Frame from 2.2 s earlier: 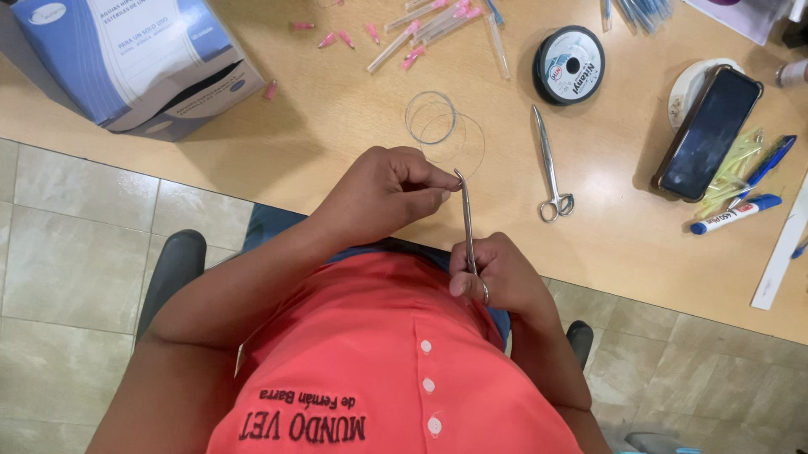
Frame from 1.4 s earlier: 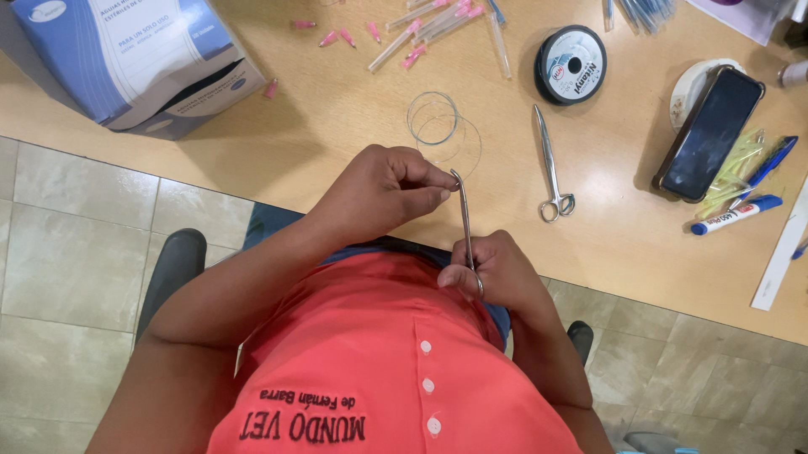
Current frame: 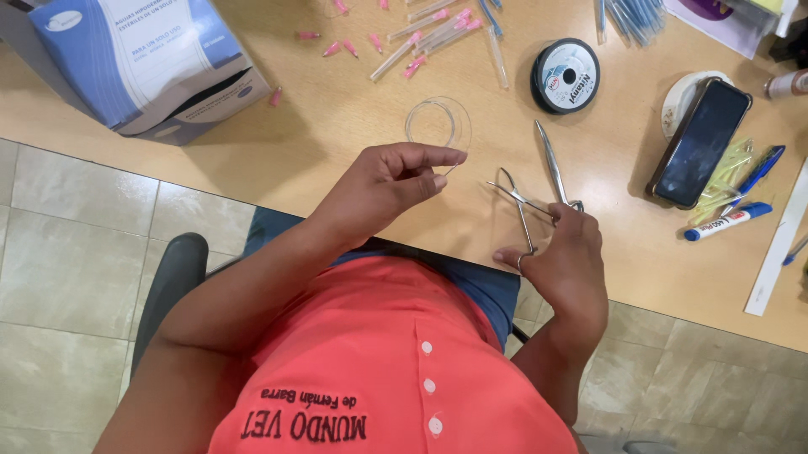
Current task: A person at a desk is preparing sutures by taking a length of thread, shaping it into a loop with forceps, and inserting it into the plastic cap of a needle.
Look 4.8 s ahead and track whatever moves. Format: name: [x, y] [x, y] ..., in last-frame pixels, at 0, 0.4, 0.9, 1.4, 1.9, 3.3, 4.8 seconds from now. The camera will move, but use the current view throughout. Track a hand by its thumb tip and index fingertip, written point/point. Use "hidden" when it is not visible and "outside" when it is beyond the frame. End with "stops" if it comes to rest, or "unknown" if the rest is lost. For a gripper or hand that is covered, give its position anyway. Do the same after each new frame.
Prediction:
curved steel forceps: [525, 217] [499, 226] [523, 203] [533, 166] stops
blue suture thread with needle: [438, 130] [438, 133] [446, 151] [445, 156] [470, 192] [447, 176] [462, 204]
left hand: [440, 181]/[456, 160] [453, 184]/[460, 174] [467, 207]/[473, 200] [464, 224]/[467, 221] [458, 218]/[465, 212] [439, 187]/[450, 151] [444, 223]/[467, 194]
right hand: [492, 256]/[553, 210] [475, 273]/[517, 243] [485, 240]/[514, 229] [474, 197]/[471, 196] [497, 178]/[498, 181] [461, 196]/[449, 195] [494, 181]/[482, 181]

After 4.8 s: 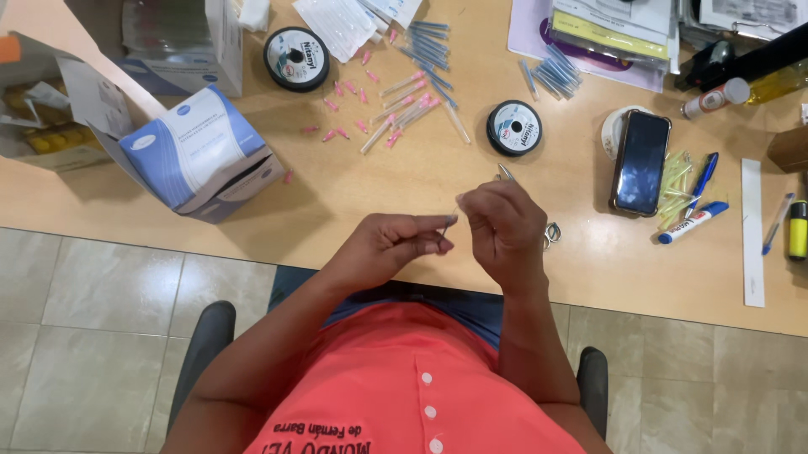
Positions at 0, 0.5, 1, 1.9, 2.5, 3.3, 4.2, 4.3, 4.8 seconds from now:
blue suture thread with needle: [448, 224] [419, 189] [438, 209] [443, 226] [431, 203] [437, 205] [438, 232] [437, 232] [431, 242]
left hand: [438, 246]/[452, 219] [416, 205]/[418, 170] [436, 230]/[443, 193] [434, 251]/[445, 223] [428, 220]/[431, 194] [437, 218]/[440, 190] [435, 249]/[445, 228] [436, 250]/[446, 230] [429, 254]/[436, 216]
right hand: [467, 199]/[459, 201] [439, 219]/[435, 225] [459, 205]/[449, 209] [458, 199]/[458, 200] [439, 205]/[441, 212] [455, 211]/[447, 221] [440, 241]/[439, 202] [436, 244]/[436, 201] [434, 250]/[431, 201]

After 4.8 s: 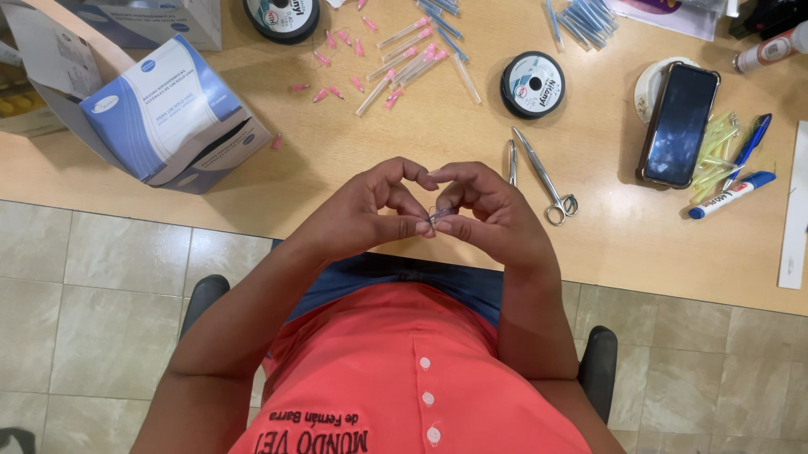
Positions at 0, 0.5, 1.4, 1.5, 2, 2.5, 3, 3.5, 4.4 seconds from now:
blue suture thread with needle: [432, 219] [422, 219] [421, 203] [420, 200] [426, 201] [430, 188] [409, 196] [413, 180] [500, 92]
left hand: [429, 232]/[439, 190] [417, 226]/[431, 178] [415, 205]/[424, 165] [418, 204]/[427, 169] [416, 197]/[425, 189] [416, 184]/[417, 179] [411, 190]/[405, 199] [407, 181]/[412, 176] [474, 98]/[459, 94]
right hand: [435, 228]/[433, 173] [424, 223]/[427, 215] [424, 193]/[422, 195] [427, 189]/[428, 192] [432, 192]/[433, 193] [411, 202]/[427, 151] [410, 190]/[397, 168] [418, 180]/[412, 176] [509, 87]/[508, 87]

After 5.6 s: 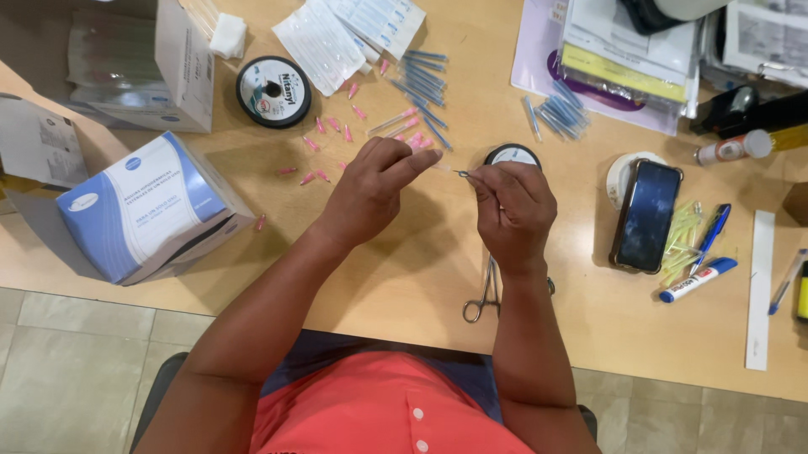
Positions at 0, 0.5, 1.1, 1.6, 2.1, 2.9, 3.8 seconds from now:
blue suture thread with needle: [463, 174] [452, 181] [446, 188] [444, 188] [442, 189] [450, 191] [453, 197]
clear plastic needle cap: [442, 166] [441, 178] [434, 186] [436, 184] [437, 187] [443, 191] [444, 196]
left hand: [399, 163]/[440, 154] [426, 176]/[444, 168] [439, 187]/[446, 176] [432, 185]/[442, 180] [433, 185]/[439, 182] [439, 192]/[447, 188] [439, 197]/[444, 200]
right hand: [474, 170]/[475, 171] [462, 177]/[462, 177] [455, 186]/[455, 184] [454, 181]/[452, 183] [447, 187]/[449, 184] [462, 194]/[467, 164] [444, 225]/[457, 173]

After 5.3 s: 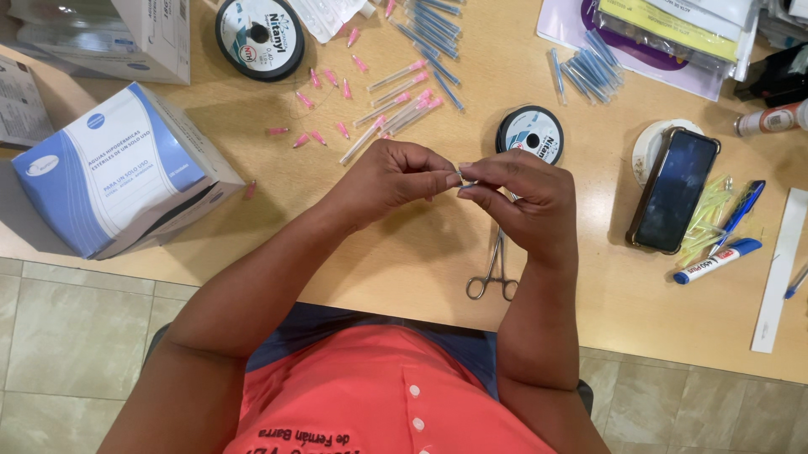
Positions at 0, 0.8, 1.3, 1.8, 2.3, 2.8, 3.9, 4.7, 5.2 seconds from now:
blue suture thread with needle: [461, 177] [463, 179] [462, 177] [454, 181] [460, 176] [452, 174] [485, 112] [453, 100] [456, 100]
clear plastic needle cap: [456, 175] [455, 179] [452, 177] [449, 181] [455, 176] [450, 174] [481, 109] [453, 100] [456, 100]
left hand: [453, 183]/[458, 174] [457, 187]/[461, 180] [449, 169]/[464, 162] [444, 180]/[460, 152] [449, 178]/[458, 167] [446, 176]/[454, 161] [390, 106]/[387, 80] [414, 129]/[415, 121] [417, 121]/[409, 107]
right hand: [457, 187]/[465, 165] [456, 185]/[463, 164] [470, 178]/[474, 166] [452, 183]/[459, 173] [471, 175]/[476, 171] [456, 169]/[461, 167] [501, 128]/[510, 127] [464, 116]/[468, 107] [467, 116]/[468, 107]

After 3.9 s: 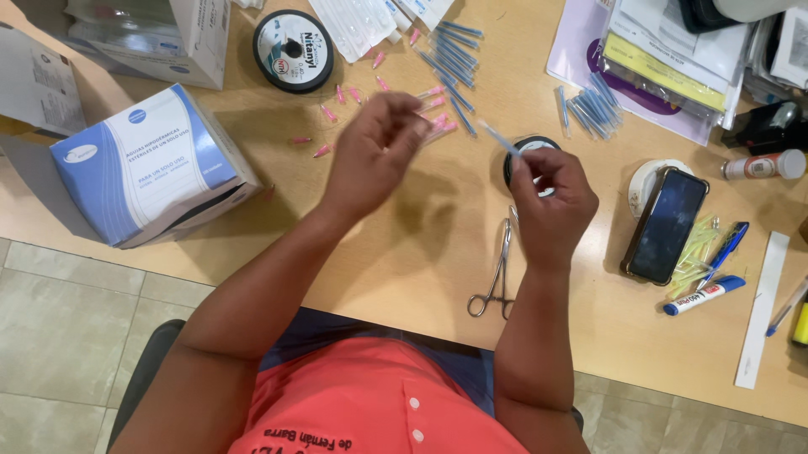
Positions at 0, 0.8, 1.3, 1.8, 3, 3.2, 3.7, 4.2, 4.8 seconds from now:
blue suture thread with needle: [502, 140] [469, 127] stops
clear plastic needle cap: [499, 137] [469, 127] stops
black Nitanyl thread spool: [534, 164] [534, 164] [534, 164] [534, 164] [534, 164] [534, 164] [534, 164] [536, 167] [490, 165]
capped needle with pink hub: hidden hidden hidden hidden hidden hidden [455, 217] [441, 212] [428, 212]
capped needle with pink hub: hidden hidden [439, 113] [433, 131] [425, 148] [425, 148] [425, 148] [425, 148] hidden
left hand: [417, 127]/[416, 104] [431, 150]/[432, 143] [434, 143]/[429, 129] [419, 129]/[410, 124] [445, 193]/[454, 202] [444, 198]/[452, 202] [446, 211]/[440, 211] [444, 218]/[440, 200] [457, 166]/[463, 152]
right hand: [517, 157]/[525, 156] [479, 143]/[483, 135] [483, 142]/[484, 134] [485, 144]/[486, 137] [467, 188]/[466, 209] [466, 199]/[469, 210] [463, 221]/[463, 214] [501, 193]/[562, 130] [456, 198]/[522, 129]

